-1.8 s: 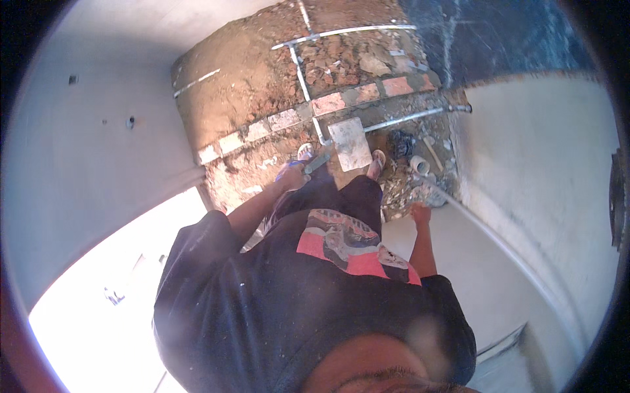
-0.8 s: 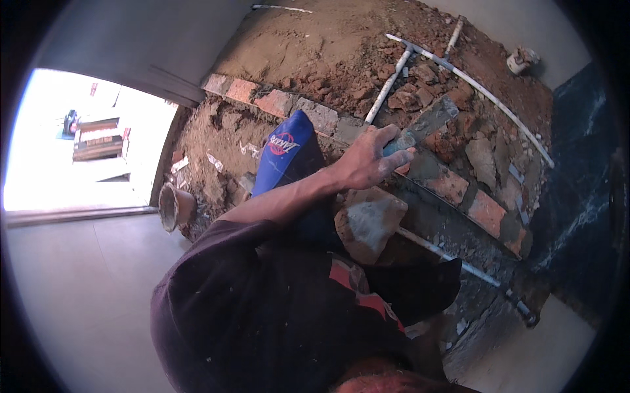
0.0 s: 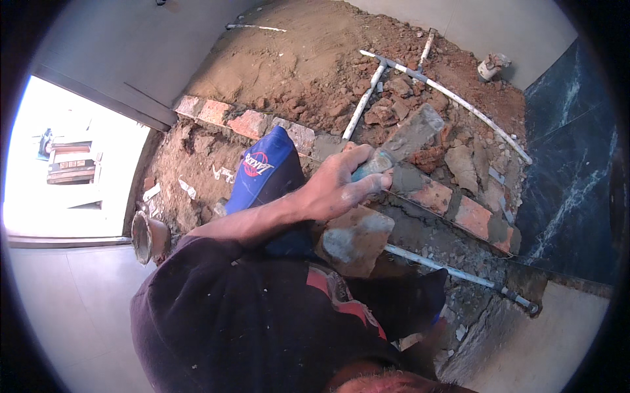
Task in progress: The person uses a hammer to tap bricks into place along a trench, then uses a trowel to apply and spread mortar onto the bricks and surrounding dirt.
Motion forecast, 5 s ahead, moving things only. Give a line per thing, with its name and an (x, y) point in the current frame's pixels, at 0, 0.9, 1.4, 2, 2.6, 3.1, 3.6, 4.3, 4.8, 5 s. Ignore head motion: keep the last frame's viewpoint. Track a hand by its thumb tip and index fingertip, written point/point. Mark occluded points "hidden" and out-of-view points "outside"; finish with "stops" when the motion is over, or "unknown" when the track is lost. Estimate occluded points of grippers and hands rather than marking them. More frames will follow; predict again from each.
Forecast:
narrow flat-bladed trowel: (401, 143) (237, 77) (214, 76) (204, 83) (213, 79) (215, 76) (212, 79) (207, 83) (217, 79) (216, 78)
hammer with long wooden handle: (409, 341) (423, 134) outside (309, 33) (354, 69) outside (342, 47) (344, 63) (355, 5) (348, 73)
left hand: (386, 179)/(377, 174) (240, 94)/(257, 98) (214, 85)/(229, 88) (202, 90)/(217, 94) (208, 86)/(223, 93) (214, 82)/(228, 88) (210, 85)/(223, 90) (207, 92)/(222, 93) (214, 86)/(231, 91) (211, 87)/(227, 91)
right hand: (444, 311)/(446, 314) (420, 156)/(422, 163) outside (311, 50)/(324, 54) (351, 82)/(360, 84) outside (343, 57)/(350, 65) (347, 78)/(355, 84) (340, 22)/(352, 22) (350, 87)/(360, 85)

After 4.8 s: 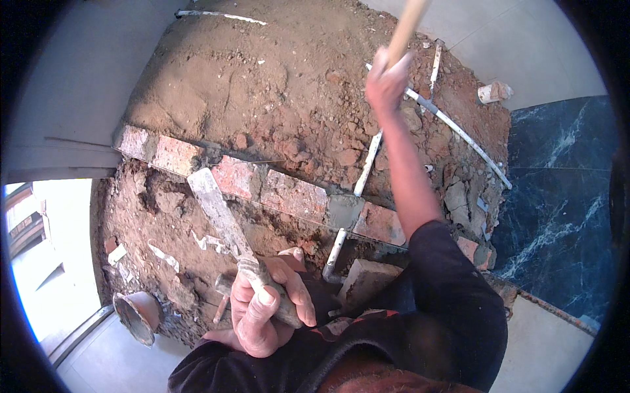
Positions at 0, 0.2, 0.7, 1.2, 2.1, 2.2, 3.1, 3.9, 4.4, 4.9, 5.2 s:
narrow flat-bladed trowel: (236, 243) (238, 250) (241, 244) (231, 262) (250, 260) (252, 262) (264, 255) (411, 304) (413, 375) (364, 284) (370, 254)
hammer with long wooden handle: (405, 31) (349, 99) (400, 30) (360, 86) (363, 110) (370, 93) (414, 170) hidden hidden (436, 331) (436, 331)
left hand: (261, 291)/(281, 274) (261, 302)/(279, 282) (268, 290)/(285, 272) (259, 307)/(276, 288) (276, 309)/(294, 289) (277, 308)/(294, 288) (287, 299)/(306, 285) (421, 321)/(419, 316) (421, 373)/(420, 365) (371, 297)/(361, 296) (369, 275)/(355, 268)
right hand: (378, 51)/(391, 53) (352, 120)/(362, 117) (377, 54)/(393, 54) (363, 109)/(366, 114) (367, 140)/(373, 140) (372, 124)/(382, 122) (418, 201)/(418, 207) (419, 314)/(418, 320) (421, 287)/(421, 293) stops

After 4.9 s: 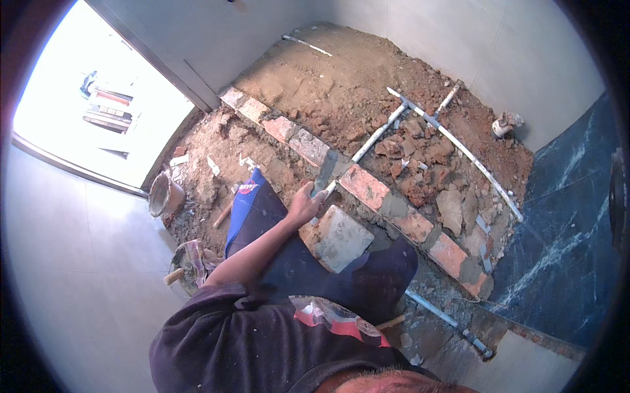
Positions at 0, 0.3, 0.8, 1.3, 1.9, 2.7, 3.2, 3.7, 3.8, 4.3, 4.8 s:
narrow flat-bladed trowel: (323, 177) (344, 184) (332, 171) (338, 173) (353, 169) (353, 171) (353, 172) (355, 173) (359, 173) (366, 177) (350, 177)
left hand: (325, 193)/(320, 194) (338, 200)/(331, 195) (330, 184)/(328, 185) (339, 185)/(344, 186) (330, 197)/(330, 199) (326, 199)/(323, 202) (329, 202)/(326, 200) (325, 190)/(323, 183) (324, 179)/(321, 170) (330, 138)/(329, 126) (307, 148)/(302, 145)
right hand: (405, 298)/(405, 306) (402, 302)/(402, 311) (420, 251)/(422, 250) (327, 194)/(335, 189) (343, 183)/(344, 181) (345, 179)/(345, 181) (345, 181)/(346, 182) (348, 181)/(349, 183) (347, 181)/(348, 183) (353, 184)/(352, 188) (348, 187)/(349, 191)

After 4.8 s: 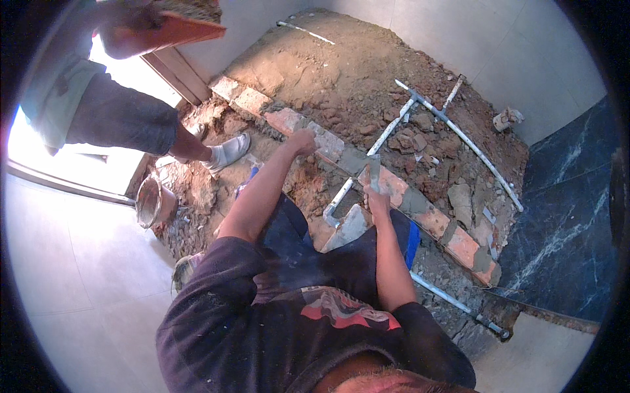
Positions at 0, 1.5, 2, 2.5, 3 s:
narrow flat-bladed trowel: (374, 177) (375, 209) (371, 261) (368, 251) (367, 248)
pointed trowel with wooden handle: hidden hidden (218, 262) (197, 284) (179, 295)
left hand: (320, 146)/(313, 142) (365, 236)/(363, 235) (292, 281)/(288, 269) (198, 303)/(178, 289) (181, 317)/(172, 321)
right hand: (369, 187)/(369, 191) (365, 242)/(375, 235) (359, 275)/(369, 272) (362, 268)/(372, 264) (380, 291)/(383, 290)

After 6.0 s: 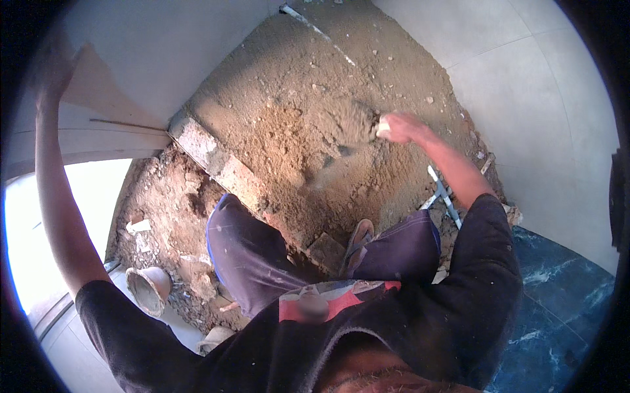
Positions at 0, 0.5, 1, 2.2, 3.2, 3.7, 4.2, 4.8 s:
pointed trowel with wooden handle: (362, 125) (332, 137) (324, 123) (503, 245) hidden outside outside outside
right hand: (379, 132)/(386, 125) (357, 144)/(362, 136) (341, 127)/(349, 122) (478, 266)/(481, 270) (518, 7)/(525, 23) (466, 25)/(468, 43) (447, 18)/(452, 44) (423, 27)/(432, 52)

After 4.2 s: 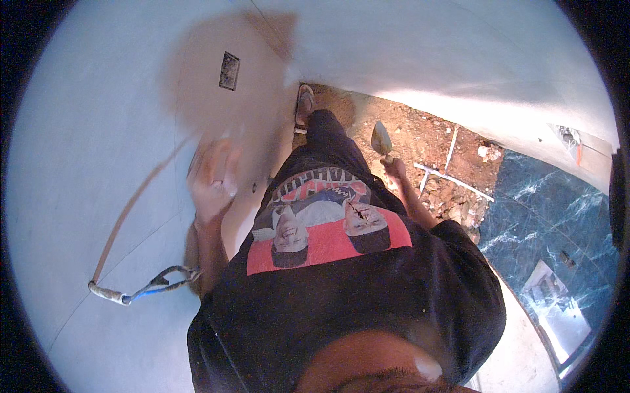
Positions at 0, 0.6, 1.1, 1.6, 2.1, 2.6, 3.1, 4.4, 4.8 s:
pointed trowel with wooden handle: (382, 143) (374, 151) (381, 153) (379, 132) (386, 170) (384, 138) (389, 163) (393, 160) (408, 180)
left hand: (233, 152)/(226, 144) (232, 150)/(225, 141) (230, 152)/(224, 143) (230, 126)/(223, 115) (253, 91)/(246, 78) (237, 120)/(230, 108) (246, 99)/(240, 80) (253, 95)/(244, 68) (327, 85)/(326, 60)
right hand: (380, 161)/(386, 166) (373, 165)/(381, 169) (377, 167)/(384, 171) (376, 150)/(382, 155) (386, 184)/(389, 188) (384, 156)/(390, 161) (385, 177)/(388, 181) (386, 175)/(391, 180) (397, 193)/(402, 200)

